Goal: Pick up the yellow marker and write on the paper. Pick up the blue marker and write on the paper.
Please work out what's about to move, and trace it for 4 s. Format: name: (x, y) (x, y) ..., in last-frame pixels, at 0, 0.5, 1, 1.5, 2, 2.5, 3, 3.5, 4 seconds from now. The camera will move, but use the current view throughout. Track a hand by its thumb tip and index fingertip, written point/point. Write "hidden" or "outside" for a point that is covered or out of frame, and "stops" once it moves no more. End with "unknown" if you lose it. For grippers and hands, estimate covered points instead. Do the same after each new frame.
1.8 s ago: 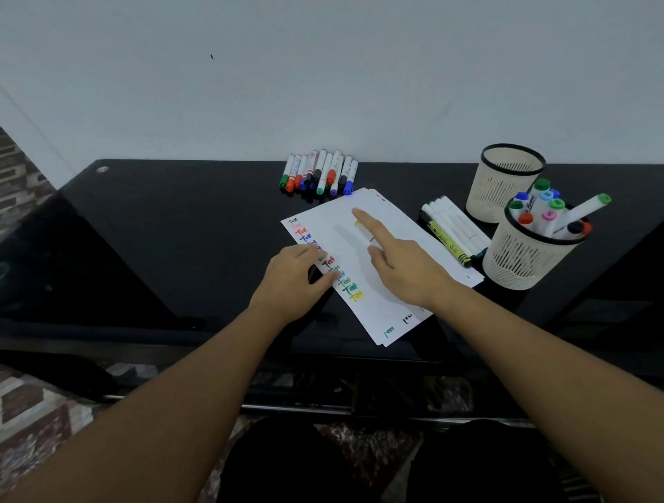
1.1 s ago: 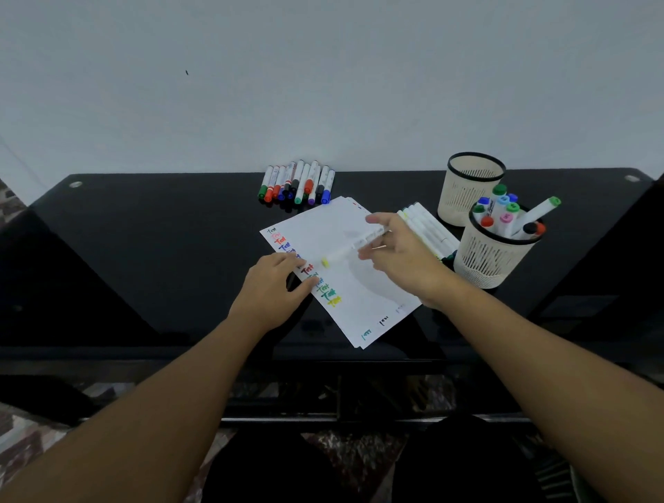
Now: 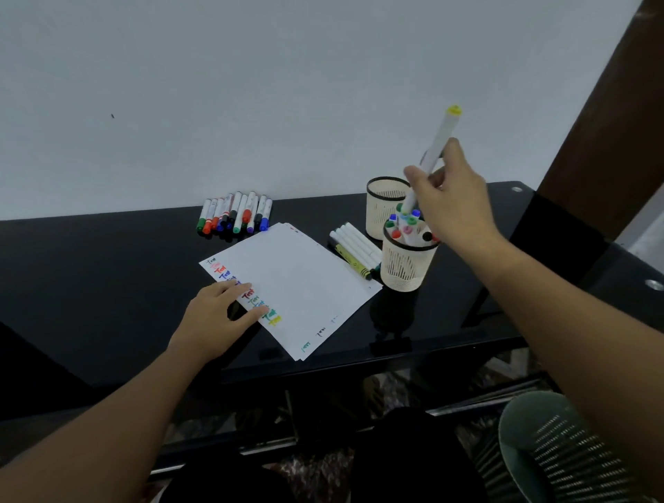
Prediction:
white marker with yellow ends: (431, 158) (434, 210) (425, 222) (426, 226) stops
blue whiteboard marker: (267, 214) (267, 214) (267, 214) (267, 214) (267, 214) (267, 214) (269, 219) (261, 229) (273, 280)
blue marker cap: (264, 224) (264, 224) (264, 224) (264, 224) (264, 224) (264, 224) (267, 226) (256, 227) (260, 280)
left hand: (260, 306)/(249, 284) (265, 308)/(253, 284) (265, 309)/(253, 284) (265, 308)/(253, 284) (249, 278)/(241, 264) (247, 274)/(236, 262) (244, 272)/(236, 261) (240, 269)/(228, 253) (248, 289)/(245, 269)
right hand: (410, 164)/(428, 164) (422, 205)/(426, 215) (419, 211)/(425, 213) (416, 200)/(423, 192) (297, 230)/(296, 232) (285, 228)/(267, 221) (278, 223)/(268, 222) (256, 229)/(253, 218) (261, 277)/(274, 283)

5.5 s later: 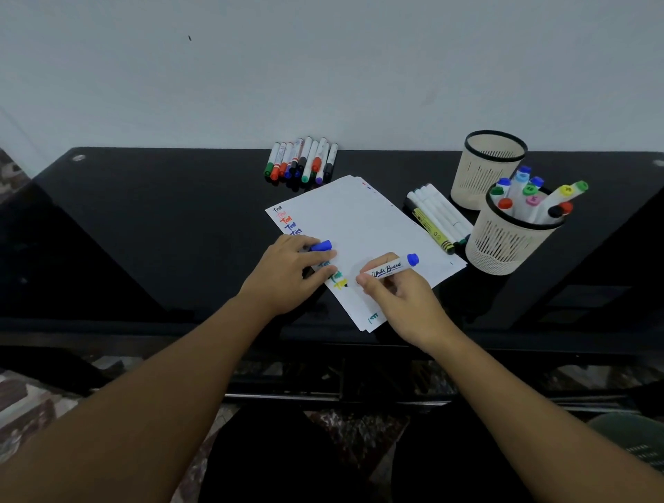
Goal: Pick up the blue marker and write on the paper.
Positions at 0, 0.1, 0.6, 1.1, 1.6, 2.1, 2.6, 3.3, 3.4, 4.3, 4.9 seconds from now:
blue whiteboard marker: (387, 270) (384, 270) (380, 272) (383, 272) (385, 272) (385, 271) (392, 266) (365, 249) (360, 250) (363, 232) (383, 216)
blue marker cap: (322, 247) (321, 247) (322, 247) (322, 247) (321, 247) (321, 247) (321, 250) (319, 244) (321, 246) (347, 220) (378, 200)
left hand: (331, 266)/(333, 252) (331, 267)/(332, 252) (330, 266)/(332, 250) (331, 267)/(332, 251) (330, 267)/(332, 251) (328, 268)/(331, 247) (314, 254)/(316, 241) (311, 251)/(314, 236) (312, 252)/(316, 238) (321, 258)/(314, 236) (325, 263)/(315, 245)
right hand: (362, 274)/(362, 277) (359, 276)/(358, 280) (359, 277)/(356, 279) (362, 276)/(358, 282) (364, 276)/(361, 280) (364, 274)/(361, 280) (376, 274)/(370, 243) (368, 252)/(361, 244) (364, 255)/(357, 246) (365, 240)/(339, 196) (383, 229)/(359, 214)

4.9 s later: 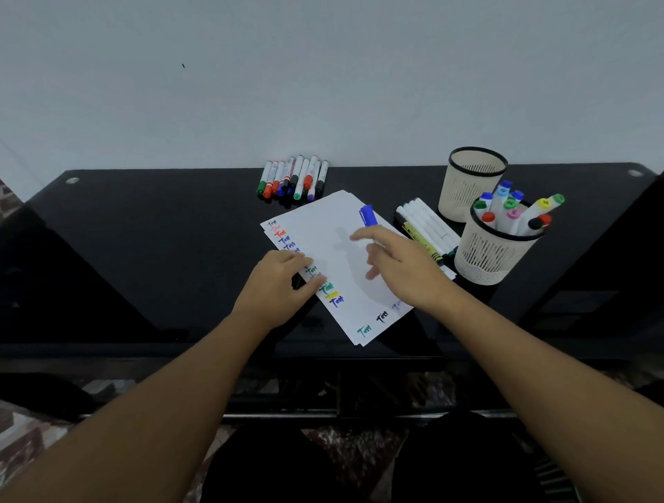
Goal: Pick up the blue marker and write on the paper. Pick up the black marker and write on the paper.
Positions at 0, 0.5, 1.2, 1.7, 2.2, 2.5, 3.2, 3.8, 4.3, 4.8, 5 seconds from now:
blue whiteboard marker: (375, 230) (479, 173) (535, 180) (529, 177) (512, 214) stops
blue marker cap: (368, 216) (464, 198) hidden hidden hidden hidden hidden hidden hidden hidden hidden
black whiteboard marker: (322, 177) (322, 177) (322, 177) (322, 177) (322, 177) (322, 177) (322, 177) (323, 175) (316, 170) (334, 234) (339, 254)
black marker cap: (320, 188) (320, 188) (320, 188) (320, 188) (320, 188) (320, 188) (320, 188) (322, 189) (313, 170) (325, 232) (330, 252)
left hand: (320, 278)/(309, 260) (328, 285)/(313, 259) (329, 285)/(314, 257) (328, 285)/(315, 257) (328, 284)/(315, 256) (329, 284)/(316, 256) (308, 251)/(299, 234) (308, 248)/(299, 234) (306, 248)/(298, 234) (299, 245)/(290, 224) (315, 263)/(313, 234)
right hand: (375, 244)/(351, 229) (470, 160)/(469, 200) (534, 165)/(546, 182) (536, 170)/(570, 140) (531, 173)/(521, 196) (496, 165)/(490, 182) (351, 213)/(342, 200) (337, 185)/(320, 186) (328, 175)/(317, 165) (330, 233)/(329, 231) (332, 252)/(334, 251)

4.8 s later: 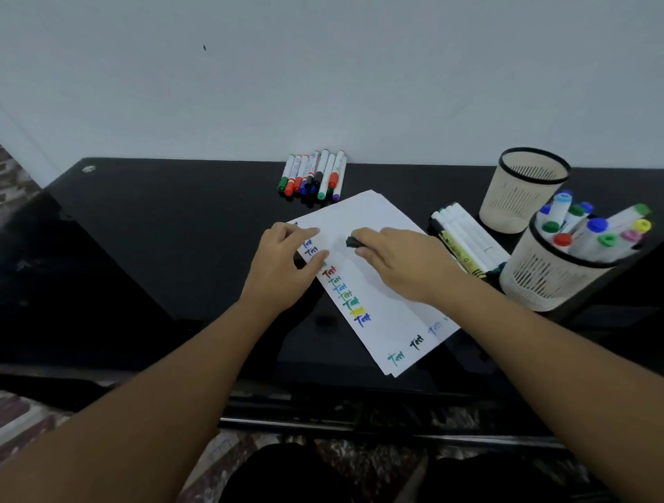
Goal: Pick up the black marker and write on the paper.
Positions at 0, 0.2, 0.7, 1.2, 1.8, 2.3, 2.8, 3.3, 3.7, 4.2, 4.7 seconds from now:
black whiteboard marker: (364, 244) (369, 268) (383, 284) (394, 289) (403, 295) (427, 311) (421, 319) (416, 317) (417, 319) (421, 316) (425, 314)
black marker cap: (354, 242) (359, 265) (365, 282) (362, 284) (339, 285) stops
left hand: (323, 253)/(314, 229) (341, 277)/(340, 243) (349, 286)/(357, 271) (349, 285)/(354, 274) (353, 303)/(363, 283) stops
right hand: (360, 243)/(357, 239) (361, 266)/(362, 263) (371, 281)/(380, 282) (374, 279)/(373, 259) (395, 294)/(402, 276) (392, 311)/(397, 308) (388, 319)/(394, 322) (385, 320)/(385, 324) (389, 319)/(391, 324) (392, 317)/(394, 322) (398, 314)/(399, 320)

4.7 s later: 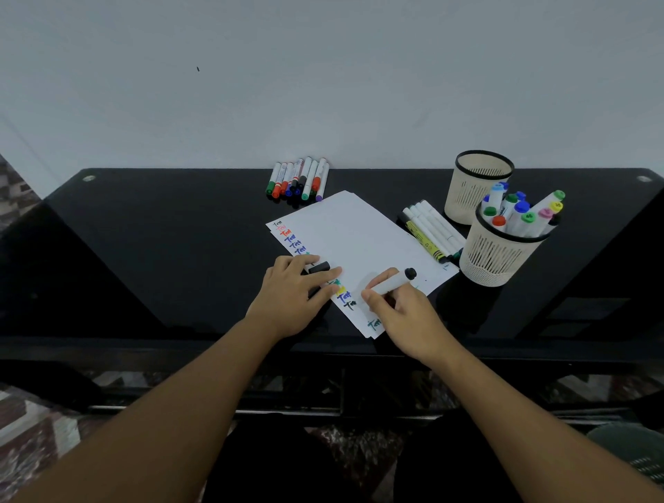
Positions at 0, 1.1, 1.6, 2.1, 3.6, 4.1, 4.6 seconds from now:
black whiteboard marker: (388, 284) (377, 275) (364, 265) (353, 270) (369, 235) (392, 188) (476, 117)
black marker cap: (320, 268) (316, 262) (321, 262) (330, 266) (361, 221) (371, 217) (457, 146)
left hand: (332, 284)/(338, 269) (312, 268)/(315, 258) (315, 267)/(320, 259) (320, 271)/(320, 239) (332, 275)/(319, 254) (335, 261)/(323, 240) (335, 262)/(322, 241)
right hand: (367, 288)/(368, 293) (382, 280)/(367, 243) (364, 267)/(357, 257) (348, 264)/(343, 243) (370, 245)/(343, 233) (382, 175)/(378, 197) (469, 117)/(481, 111)

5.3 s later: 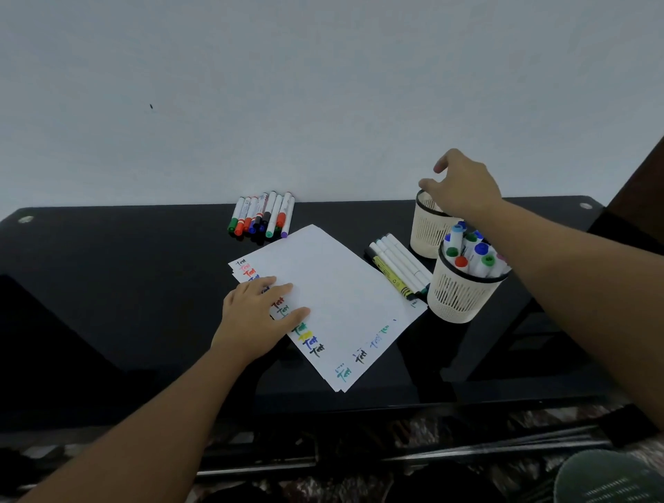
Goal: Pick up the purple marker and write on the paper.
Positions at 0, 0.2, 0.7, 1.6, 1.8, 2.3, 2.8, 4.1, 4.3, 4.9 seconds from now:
black whiteboard marker: (429, 183) (428, 190) (425, 205) stops
white marker with purple ends: (287, 217) (287, 217) (287, 217) (287, 215) (288, 229) (271, 241) (334, 288) (338, 323) (373, 298) (373, 334)
white marker cap with purple tip: (284, 231) (284, 231) (284, 231) (287, 234) (287, 231) (270, 241) (295, 281) (286, 304) stops
left hand: (302, 305)/(289, 282) (302, 306)/(289, 282) (277, 292)/(260, 268) (275, 287)/(263, 271) (275, 287)/(263, 271) (275, 288)/(262, 273) (272, 293)/(267, 270) (303, 330)/(309, 305) (304, 333)/(308, 311) (306, 333)/(308, 310)
right hand: (423, 179)/(440, 168) (401, 180)/(411, 175) (322, 227)/(324, 228) (297, 231)/(281, 231) (299, 229)/(293, 224) (278, 246)/(264, 226) (302, 280)/(314, 286) (342, 322)/(336, 302) (346, 291)/(339, 294) (335, 344)/(340, 337)

